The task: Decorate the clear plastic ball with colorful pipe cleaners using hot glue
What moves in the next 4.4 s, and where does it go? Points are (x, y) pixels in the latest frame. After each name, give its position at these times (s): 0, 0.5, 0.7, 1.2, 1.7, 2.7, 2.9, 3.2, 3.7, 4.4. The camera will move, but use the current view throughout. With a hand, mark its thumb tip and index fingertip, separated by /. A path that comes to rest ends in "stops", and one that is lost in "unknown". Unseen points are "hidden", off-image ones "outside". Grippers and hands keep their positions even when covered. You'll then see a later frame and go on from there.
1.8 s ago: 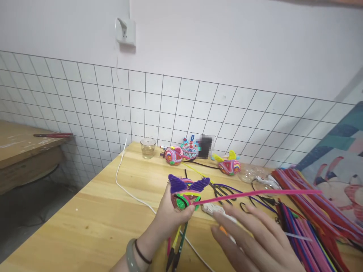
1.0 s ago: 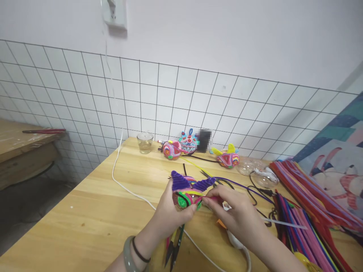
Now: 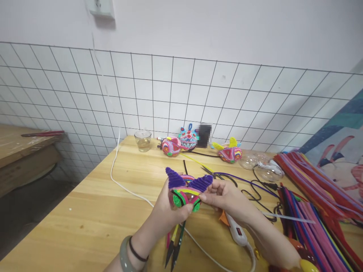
clear plastic ball decorated with pipe cleaners, with purple ears: (187, 194) (187, 192) (190, 194) (190, 196) (191, 199) (189, 198) (191, 198) (191, 197) (190, 196) (199, 197)
left hand: (194, 203)/(186, 178) (194, 204)/(187, 176) (193, 207)/(189, 176) (194, 206)/(189, 176) (191, 200)/(194, 185) (197, 214)/(188, 178) (200, 222)/(186, 176) (201, 213)/(186, 174) (197, 202)/(179, 169) (196, 203)/(188, 172)
right hand: (198, 197)/(203, 198) (198, 198)/(202, 199) (200, 197)/(203, 199) (200, 198)/(206, 200) (200, 198)/(208, 203) (200, 199)/(207, 204) (200, 196)/(207, 202) (202, 193)/(209, 198) (200, 193)/(207, 199) (207, 192)/(214, 197)

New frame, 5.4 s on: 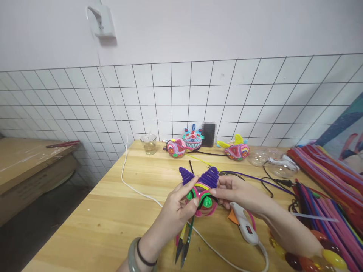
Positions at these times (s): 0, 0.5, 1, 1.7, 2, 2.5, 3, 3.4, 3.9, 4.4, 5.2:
clear plastic ball decorated with pipe cleaners, with purple ears: (201, 199) (201, 196) (201, 197) (200, 197) (200, 197) (202, 192) (204, 189) (191, 190) (191, 193) (191, 192) (203, 185)
left hand: (199, 199)/(199, 177) (202, 202)/(201, 178) (202, 204)/(201, 179) (202, 205)/(173, 165) (201, 205)/(172, 164) (175, 182)/(170, 163) (177, 183)/(176, 163) (194, 195)/(178, 163) (195, 197)/(175, 161) (194, 198)/(173, 161) (173, 174)/(175, 164)
right hand: (208, 193)/(217, 196) (208, 195)/(211, 197) (208, 196)/(209, 198) (209, 199)/(209, 192) (209, 197)/(202, 184) (212, 187)/(203, 186) (213, 181)/(201, 190) (200, 187)/(193, 180) (199, 192)/(192, 184) (198, 193)/(191, 184) (214, 180)/(204, 191)

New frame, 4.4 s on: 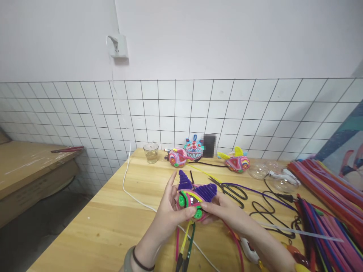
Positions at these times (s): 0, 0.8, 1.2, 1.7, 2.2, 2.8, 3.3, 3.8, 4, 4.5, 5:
clear plastic ball decorated with pipe cleaners, with purple ears: (192, 202) (204, 196) (209, 188) (228, 172) (202, 185) (200, 186) (212, 175) (197, 190) (198, 189) (204, 184) (195, 192)
left hand: (195, 208)/(175, 171) (175, 183)/(177, 174) (178, 184)/(178, 190) (174, 182)/(170, 182) (189, 199)/(191, 188) (193, 205)/(194, 212) (141, 177)/(144, 184) (194, 204)/(194, 206) (187, 197)/(188, 203) (137, 175)/(139, 186) (182, 197)/(183, 204)
right hand: (199, 203)/(192, 195) (214, 191)/(204, 202) (222, 185)/(207, 196) (240, 173)/(226, 176) (209, 183)/(199, 192) (209, 185)/(205, 193) (221, 177)/(217, 183) (206, 191)/(200, 200) (207, 190)/(203, 200) (214, 184)/(211, 194) (205, 190)/(199, 199)

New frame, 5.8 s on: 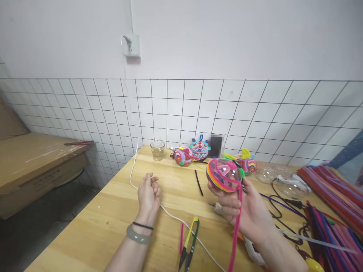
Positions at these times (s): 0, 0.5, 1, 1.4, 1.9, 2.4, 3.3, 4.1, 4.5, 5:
clear plastic ball decorated with pipe cleaners, with purple ears: (225, 175) (203, 187) (206, 188) (217, 190) (202, 197) (197, 202) (196, 203) (195, 200) (202, 199) (199, 198)
left hand: (154, 171)/(152, 173) (192, 197)/(191, 200) (167, 183)/(170, 191) (167, 174)/(165, 175) (180, 191)/(185, 202) (172, 174)/(182, 175) (200, 207)/(191, 175) (197, 200)/(188, 173) (179, 180)/(187, 171) (200, 204)/(204, 197)
right hand: (234, 179)/(214, 181) (215, 188)/(210, 197) (215, 187)/(206, 196) (223, 188)/(211, 200) (212, 195)/(204, 216) (203, 199)/(199, 219) (200, 207)/(195, 199) (202, 204)/(197, 195) (209, 196)/(203, 201) (202, 196)/(198, 194)

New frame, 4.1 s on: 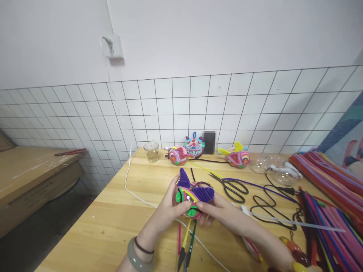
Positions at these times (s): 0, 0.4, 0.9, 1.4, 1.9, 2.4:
clear plastic ball decorated with pipe cleaners, with purple ears: (189, 200) (195, 198) (192, 198) (192, 197) (198, 185) (189, 200)
left hand: (190, 200)/(181, 173) (171, 182)/(180, 171) (193, 203)/(197, 196) (180, 188)/(182, 194) (161, 175)/(153, 173) (189, 204)/(183, 171)
right hand: (195, 203)/(192, 194) (201, 195)/(197, 200) (196, 195)/(193, 193) (195, 195)/(190, 190) (205, 184)/(199, 182) (194, 202)/(188, 189)

